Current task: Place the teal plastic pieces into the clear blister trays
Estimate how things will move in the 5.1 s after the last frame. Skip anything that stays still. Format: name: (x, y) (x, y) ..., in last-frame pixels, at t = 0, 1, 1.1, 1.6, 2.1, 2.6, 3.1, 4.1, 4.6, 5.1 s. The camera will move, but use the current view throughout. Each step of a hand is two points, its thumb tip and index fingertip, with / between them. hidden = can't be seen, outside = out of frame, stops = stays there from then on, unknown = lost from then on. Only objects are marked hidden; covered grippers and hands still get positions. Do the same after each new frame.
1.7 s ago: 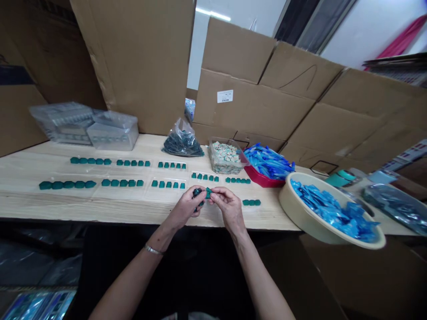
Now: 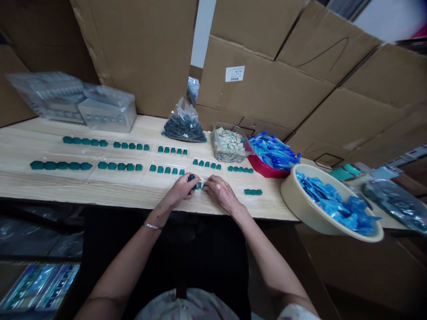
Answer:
handful of teal plastic pieces: (192, 181) (194, 179) (195, 181) (196, 180) (195, 185) (195, 180) (194, 188) (159, 163) (194, 181) (201, 193)
teal plastic piece: hidden hidden hidden (201, 174) (204, 175) (205, 174) (204, 176) (229, 181) (212, 178) (212, 181)
left hand: (202, 177)/(200, 180) (205, 180)/(203, 179) (206, 182)/(203, 179) (205, 181)/(203, 182) (203, 178)/(204, 181) (203, 178)/(202, 183) (202, 176)/(202, 181) (175, 165)/(176, 168) (204, 177)/(207, 178) (209, 181)/(212, 182)
right hand: (204, 187)/(203, 188) (199, 180)/(197, 176) (198, 178)/(197, 176) (205, 174)/(202, 171) (208, 174)/(207, 171) (209, 173)/(212, 171) (207, 178)/(209, 173) (228, 180)/(230, 177) (215, 182)/(216, 175) (216, 182)/(215, 176)

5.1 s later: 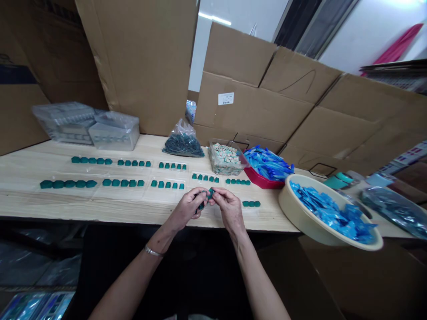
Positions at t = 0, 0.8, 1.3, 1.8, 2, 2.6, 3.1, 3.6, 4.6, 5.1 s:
handful of teal plastic pieces: (200, 205) (191, 198) (191, 198) (191, 197) (189, 197) (195, 193) (199, 195) (198, 194) (201, 197) (193, 192)
teal plastic piece: hidden hidden hidden (198, 191) (202, 187) (207, 189) (207, 190) (207, 193) (208, 194) (222, 200)
left hand: (207, 193)/(210, 194) (199, 187)/(201, 187) (194, 186)/(196, 184) (193, 186)/(196, 185) (192, 185)/(195, 184) (204, 189)/(204, 187) (208, 195)/(209, 187) (205, 196)/(209, 190) (208, 199)/(211, 192) (203, 190)/(203, 188)
right hand: (214, 194)/(212, 188) (212, 201)/(207, 199) (212, 204)/(210, 195) (200, 193)/(196, 189) (206, 188)/(205, 187) (209, 191)/(209, 187) (213, 192)/(207, 187) (212, 194)/(204, 189) (213, 193)/(211, 188) (225, 200)/(222, 198)

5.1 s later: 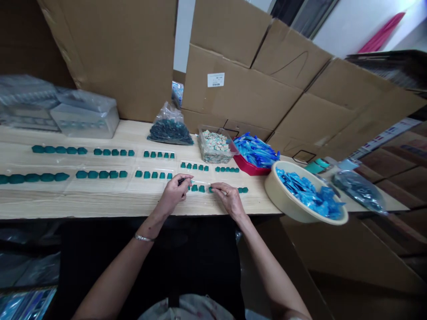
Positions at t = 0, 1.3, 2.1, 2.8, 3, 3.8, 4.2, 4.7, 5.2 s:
handful of teal plastic pieces: (181, 181) (179, 186) (190, 185) (195, 190) (195, 190) (189, 187) (186, 187) (189, 186) (192, 188)
teal plastic piece: hidden (183, 193) (200, 183) (235, 188) (233, 189) (229, 192) (229, 192) hidden hidden
left hand: (191, 179)/(192, 177) (180, 174)/(181, 174) (200, 185)/(200, 182) (206, 192)/(206, 189) (206, 190)/(207, 188) (191, 180)/(193, 177) (190, 178)/(190, 176) (201, 183)/(200, 182) (199, 186)/(202, 184)
right hand: (214, 189)/(211, 187) (188, 196)/(187, 193) (206, 182)/(201, 180) (238, 189)/(236, 185) (237, 190)/(234, 187) (206, 198)/(202, 193) (201, 190)/(200, 188) (206, 183)/(207, 180) (207, 185)/(202, 184)

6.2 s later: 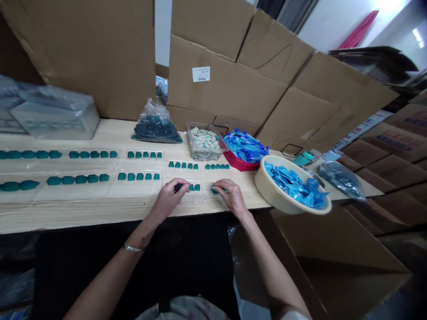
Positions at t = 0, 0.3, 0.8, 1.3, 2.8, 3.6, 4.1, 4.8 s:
handful of teal plastic pieces: (177, 188) (176, 186) (177, 191) (177, 191) (173, 187) (173, 188) (171, 186) (163, 176)
left hand: (188, 186)/(188, 186) (189, 183)/(188, 185) (182, 180)/(182, 179) (176, 178)/(182, 176) (172, 179)/(178, 167) (170, 174)/(180, 167) (171, 177)/(174, 167) (165, 165)/(165, 171)
right hand: (214, 188)/(212, 187) (209, 192)/(207, 189) (208, 194)/(205, 190) (187, 182)/(180, 175) (196, 177)/(198, 173) (179, 174)/(178, 176) (196, 176)/(197, 176) (250, 175)/(249, 170)

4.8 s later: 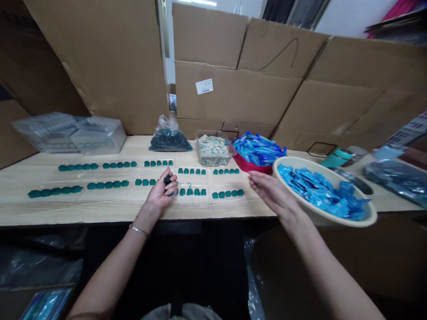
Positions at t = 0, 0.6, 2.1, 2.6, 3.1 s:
handful of teal plastic pieces: (167, 181) (163, 190) (170, 164) hidden hidden
left hand: (169, 171)/(169, 176) (161, 178)/(165, 176) (172, 154)/(173, 156) (173, 98)/(171, 106) (179, 123)/(173, 125)
right hand: (251, 178)/(250, 173) (188, 184)/(190, 183) unknown

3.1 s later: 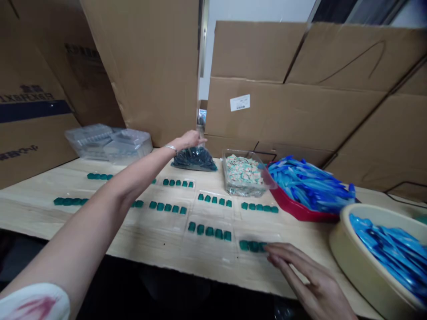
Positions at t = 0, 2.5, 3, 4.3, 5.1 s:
stack of clear blister trays: hidden (75, 123) (135, 195) (95, 191) (102, 189)
left hand: (207, 141)/(200, 143) (79, 144)/(65, 137) (143, 226)/(127, 215) (89, 209)/(93, 201) (112, 206)/(109, 198)
right hand: (278, 265)/(268, 253) (170, 217)/(165, 211) (136, 206)/(137, 211) (154, 181)/(151, 186) (106, 189)/(111, 193)

